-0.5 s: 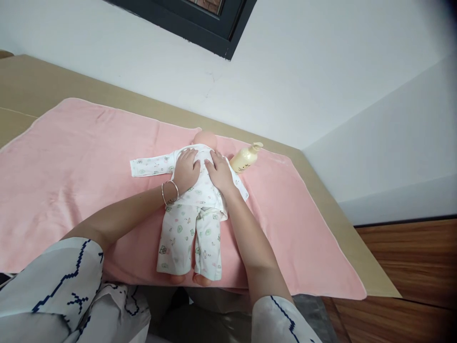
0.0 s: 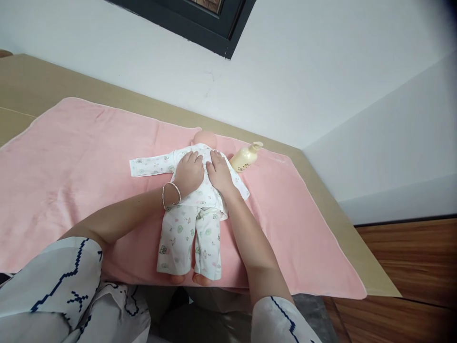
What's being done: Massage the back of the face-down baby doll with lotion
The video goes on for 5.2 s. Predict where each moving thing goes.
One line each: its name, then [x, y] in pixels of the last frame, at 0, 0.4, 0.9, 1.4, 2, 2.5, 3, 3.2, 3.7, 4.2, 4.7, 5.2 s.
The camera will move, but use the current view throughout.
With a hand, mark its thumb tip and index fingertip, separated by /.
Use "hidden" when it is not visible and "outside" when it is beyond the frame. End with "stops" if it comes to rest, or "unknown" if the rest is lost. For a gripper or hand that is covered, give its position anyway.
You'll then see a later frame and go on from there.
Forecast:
right hand: [209, 162]/[209, 151] [205, 164]/[204, 156] [204, 167]/[201, 158] [206, 165]/[204, 158] [204, 165]/[207, 154] [208, 162]/[208, 150] [201, 169]/[202, 156] [205, 166]/[204, 155] [203, 168]/[204, 157] [204, 167]/[206, 156] [205, 162]/[208, 152] [211, 162]/[211, 148]

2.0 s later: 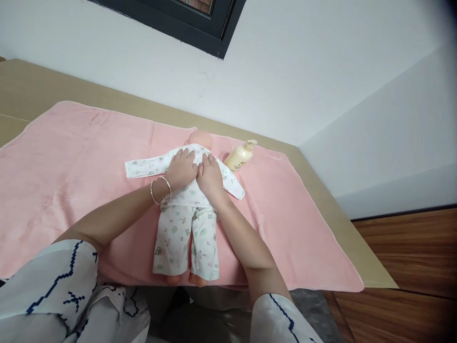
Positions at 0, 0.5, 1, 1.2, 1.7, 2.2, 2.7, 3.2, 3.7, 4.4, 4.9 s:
left hand: [194, 164]/[195, 153] [194, 159]/[194, 149] [192, 162]/[195, 160] [193, 162]/[191, 151] [192, 158]/[191, 149] [192, 162]/[191, 160] [193, 160]/[193, 152] [191, 160]/[196, 154] [191, 159]/[194, 151] [222, 177]/[225, 166] [235, 128]/[244, 131]
right hand: [200, 165]/[202, 154] [203, 162]/[204, 150] [197, 169]/[197, 156] [201, 166]/[199, 155] [199, 168]/[199, 158] [200, 167]/[201, 156] [201, 162]/[204, 152] [206, 162]/[206, 148] [201, 162]/[200, 149] [243, 149]/[247, 132] [246, 152]/[248, 136]

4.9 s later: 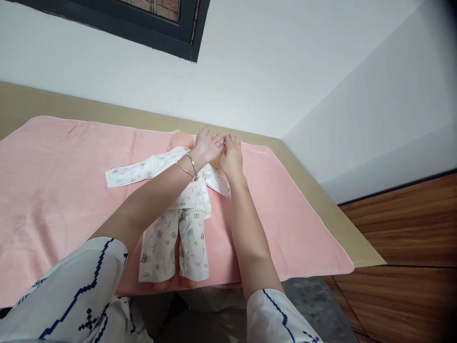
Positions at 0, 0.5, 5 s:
left hand: [210, 128]/[221, 130] [200, 142]/[211, 147] [110, 198]/[122, 137]
right hand: [225, 150]/[225, 135] [220, 154]/[224, 136] [134, 281]/[133, 218]

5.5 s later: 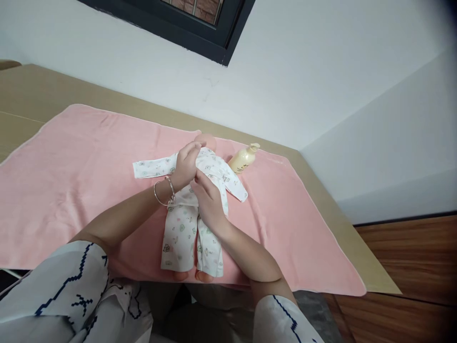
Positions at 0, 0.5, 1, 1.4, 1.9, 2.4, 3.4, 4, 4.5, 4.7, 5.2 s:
left hand: [199, 141]/[207, 143] [194, 157]/[199, 155] [195, 158]/[199, 155] [196, 159]/[199, 156] [198, 159]/[201, 153] [202, 163]/[204, 155] [200, 162]/[201, 155] stops
right hand: [192, 178]/[183, 166] [201, 167]/[195, 158] [201, 170]/[193, 160] [198, 171]/[198, 160] [201, 171]/[202, 159] [208, 160]/[205, 153] [209, 161]/[209, 155] [210, 163]/[208, 155] [210, 164]/[207, 158] [210, 164]/[208, 157] [210, 164]/[210, 164]

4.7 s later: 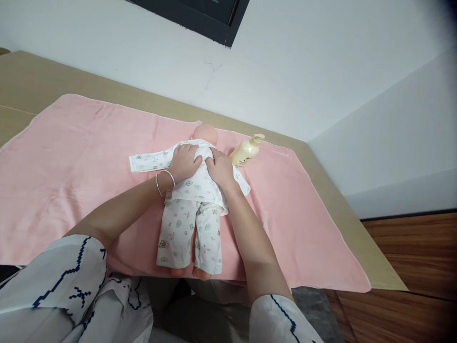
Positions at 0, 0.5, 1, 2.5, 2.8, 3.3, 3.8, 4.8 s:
left hand: [199, 155]/[199, 148] [199, 155]/[200, 148] [201, 155]/[198, 148] [202, 156]/[200, 148] [203, 157]/[200, 146] [205, 162]/[201, 149] [206, 156]/[200, 152] [208, 162]/[202, 152]

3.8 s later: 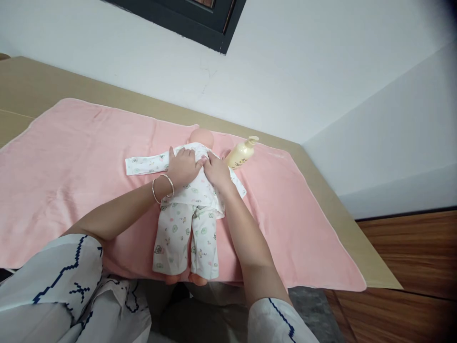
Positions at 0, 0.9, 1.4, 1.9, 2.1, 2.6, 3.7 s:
left hand: [203, 158]/[197, 154] [204, 164]/[199, 154] [200, 158]/[198, 151] [195, 157]/[195, 152] [193, 156]/[194, 152] [192, 156]/[193, 150] [239, 125]/[249, 129]
right hand: [204, 155]/[202, 160] [206, 156]/[204, 155] [204, 160]/[204, 154] [207, 157]/[204, 150] [202, 160]/[201, 150] [200, 162]/[200, 149] [247, 141]/[247, 134]

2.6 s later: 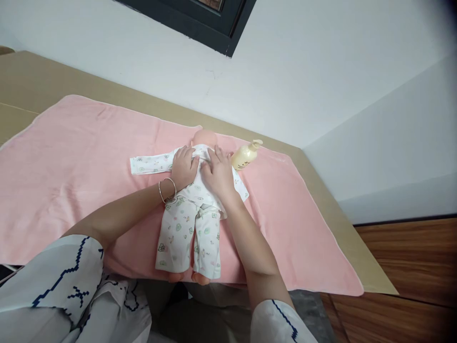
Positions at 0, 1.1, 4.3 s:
left hand: [196, 157]/[197, 151] [244, 127]/[253, 131] [205, 131]/[205, 118]
right hand: [204, 163]/[205, 150] [251, 144]/[251, 137] [210, 170]/[191, 151]

